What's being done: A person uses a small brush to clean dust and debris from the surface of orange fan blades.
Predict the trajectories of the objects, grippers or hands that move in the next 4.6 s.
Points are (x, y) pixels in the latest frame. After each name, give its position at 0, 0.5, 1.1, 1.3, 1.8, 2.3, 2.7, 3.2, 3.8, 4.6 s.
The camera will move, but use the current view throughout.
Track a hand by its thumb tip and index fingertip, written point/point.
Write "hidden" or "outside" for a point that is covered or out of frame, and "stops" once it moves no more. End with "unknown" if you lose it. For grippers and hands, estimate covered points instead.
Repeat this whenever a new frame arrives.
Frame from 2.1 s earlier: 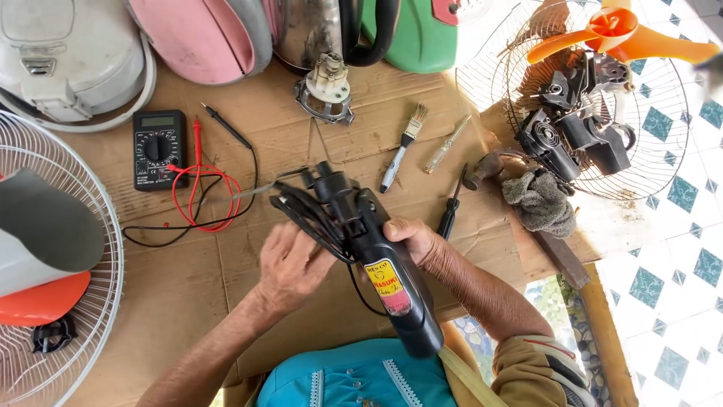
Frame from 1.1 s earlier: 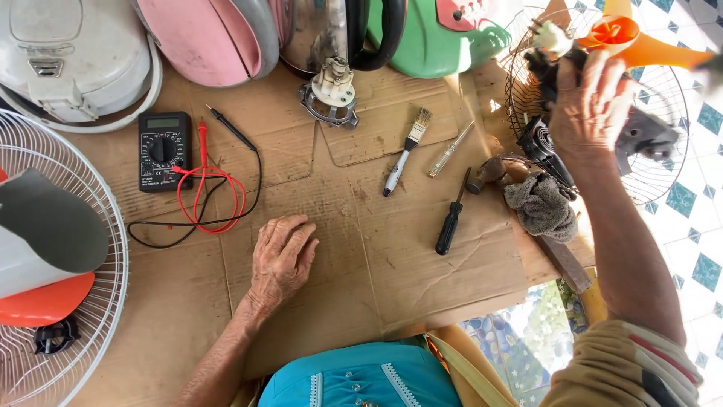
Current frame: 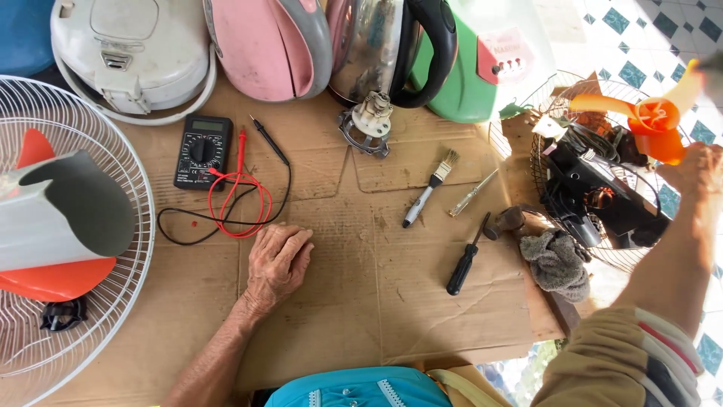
orange three-blade fan propeller: (655, 118) (515, 162) (368, 208) (362, 211) (364, 209) (363, 210) (365, 220) (374, 231) (368, 225) (361, 232)
small gray-handled paintbrush: (430, 187) (430, 187) (430, 187) (430, 187) (434, 198) (417, 186) (458, 203) (445, 214) (475, 198) (459, 170)
left hand: (309, 240)/(309, 232) (299, 241)/(293, 219) (306, 249)/(290, 218) (318, 256)/(313, 231) (384, 295)/(397, 264) (347, 233)/(336, 198) (338, 237)/(345, 204) (366, 260)/(362, 212) (361, 246)/(352, 209) (362, 260)/(347, 216)

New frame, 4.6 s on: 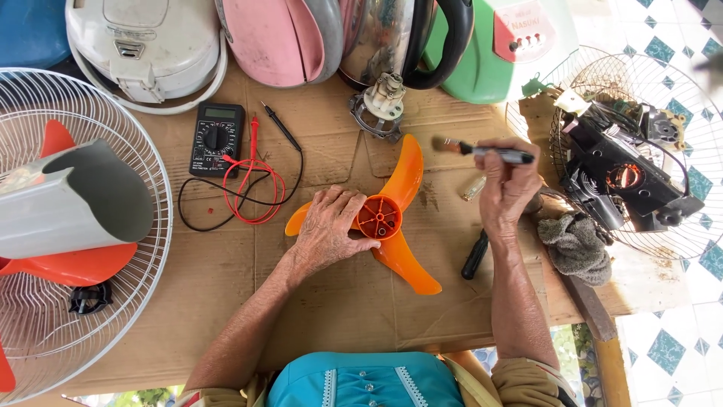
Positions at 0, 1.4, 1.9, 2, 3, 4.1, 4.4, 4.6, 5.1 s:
small gray-handled paintbrush: (480, 150) (446, 178) (458, 171) (444, 174) (481, 170) (458, 180) (460, 175) (470, 179) (452, 172)
right hand: (486, 153)/(488, 147) (471, 162)/(469, 162) (479, 161)/(479, 159) (470, 161)/(470, 160) (497, 157)/(496, 156) (485, 170)/(485, 170) (486, 165)/(482, 166) (484, 166)/(479, 170) (478, 161)/(474, 161)

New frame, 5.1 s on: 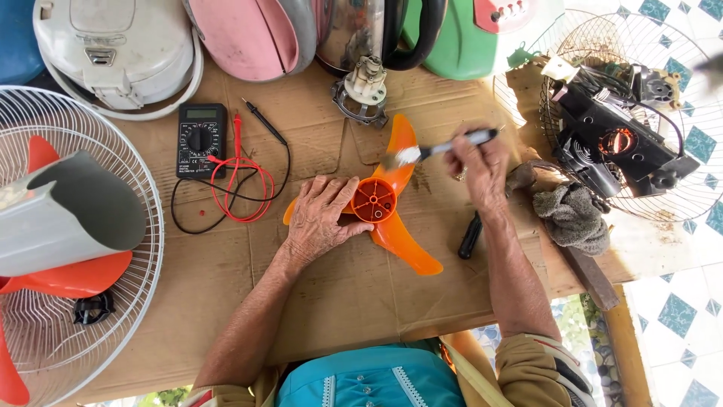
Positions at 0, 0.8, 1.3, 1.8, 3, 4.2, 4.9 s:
orange three-blade fan propeller: (373, 200) (373, 199) (372, 193) (372, 190) (372, 193) (374, 186) (375, 185)
small gray-handled paintbrush: (438, 149) (466, 121) (456, 164) (478, 161) (445, 170) (402, 194) (405, 182)
left hand: (374, 227)/(357, 180) (372, 225)/(356, 178) (374, 219)/(355, 173) (342, 201)/(352, 170) (348, 208)/(347, 169) (354, 202)/(341, 178) (355, 203)/(341, 179)
right hand: (463, 135)/(460, 136) (488, 114)/(483, 114) (464, 147)/(460, 149) (486, 149)/(483, 149) (462, 162)/(456, 162) (402, 204)/(404, 199) (407, 182)/(409, 180)

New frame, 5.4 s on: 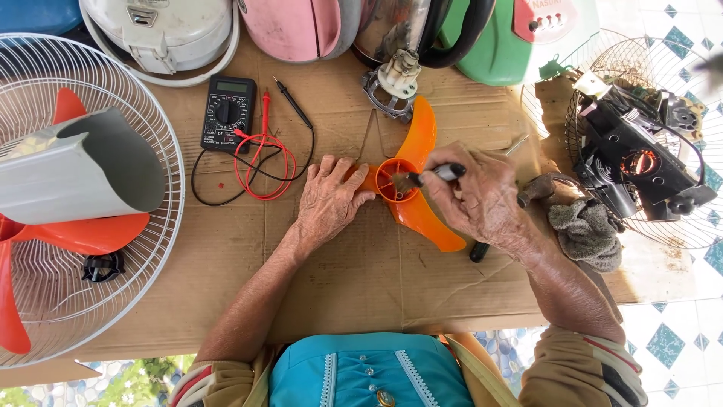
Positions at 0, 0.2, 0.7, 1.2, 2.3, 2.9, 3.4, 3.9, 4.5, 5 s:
orange three-blade fan propeller: (396, 180) (397, 180) (396, 179) (396, 182) (411, 186) (411, 227) (375, 188) stops
small gray-handled paintbrush: (427, 177) (429, 181) (422, 179) (425, 172) (527, 171) (544, 191) (537, 174) (438, 194) (448, 176) (507, 166)
left hand: (376, 194)/(365, 169) (376, 195)/(365, 169) (375, 195)/(365, 169) (374, 197)/(361, 158) (415, 176)/(419, 171) (423, 204)/(411, 205) (348, 189)/(343, 181) (352, 189)/(337, 175) (356, 189)/(336, 166) (356, 189)/(336, 165)
right hand: (427, 167)/(427, 163) (430, 174)/(424, 173) (429, 166)/(427, 165) (437, 160)/(438, 160) (565, 170)/(559, 169) (578, 194)/(569, 192) (569, 169)/(564, 167) (444, 186)/(446, 187) (462, 164)/(464, 164) (511, 160)/(513, 161)

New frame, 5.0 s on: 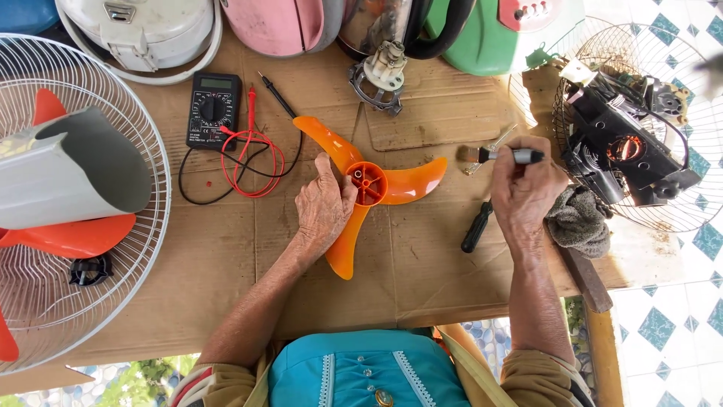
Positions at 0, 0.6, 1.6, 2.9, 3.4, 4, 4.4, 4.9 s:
orange three-blade fan propeller: (365, 183) (366, 185) (366, 185) (368, 187) (373, 197) stops
small gray-handled paintbrush: (497, 155) (433, 188) (477, 199) (484, 151) (402, 140) (388, 131) (376, 108) (380, 120)
left hand: (347, 184)/(326, 161) (347, 185)/(325, 161) (346, 185)/(324, 160) (351, 187)/(331, 161) (355, 192)/(342, 160) (358, 193)/(345, 161) (362, 191)/(347, 190) (359, 190)/(350, 189)
right hand: (501, 149)/(503, 150) (444, 186)/(446, 186) (481, 196)/(481, 195) (488, 142)/(485, 141) (407, 136)/(405, 128) (398, 127)/(396, 120) (379, 98)/(376, 93) (379, 109)/(376, 102)

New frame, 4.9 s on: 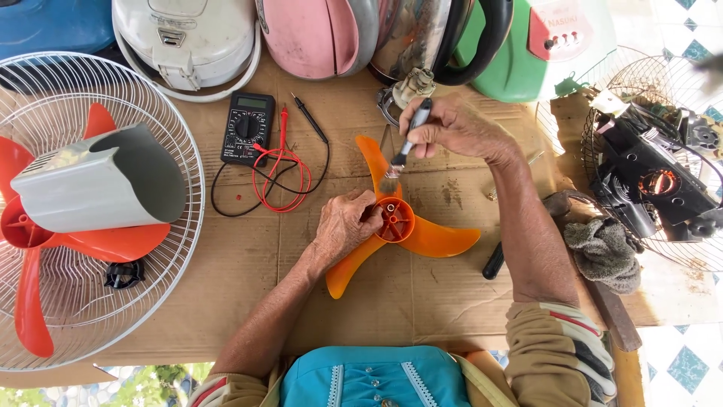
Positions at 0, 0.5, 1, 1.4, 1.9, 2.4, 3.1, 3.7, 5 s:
orange three-blade fan propeller: (393, 220) (393, 219) (393, 220) (394, 220) (392, 220) (392, 221) (393, 221) (395, 219) (376, 208)
small gray-handled paintbrush: (407, 145) (419, 144) (396, 112) (433, 182) (405, 149) (397, 175) (392, 116) (434, 161) (488, 215)
left hand: (381, 211)/(372, 208) (379, 211)/(369, 209) (374, 209)/(367, 211) (380, 211)/(370, 210) (381, 211)/(369, 207) (386, 219)/(367, 171) (384, 213)/(366, 205) (382, 209)/(369, 208) (361, 196)/(354, 187)
right hand: (407, 134)/(404, 127) (420, 142)/(416, 136) (402, 110)/(399, 105) (427, 175)/(424, 171) (410, 151)/(408, 143) (397, 172)/(397, 166) (397, 111)/(394, 108) (437, 156)/(429, 159) (426, 235)/(423, 206)

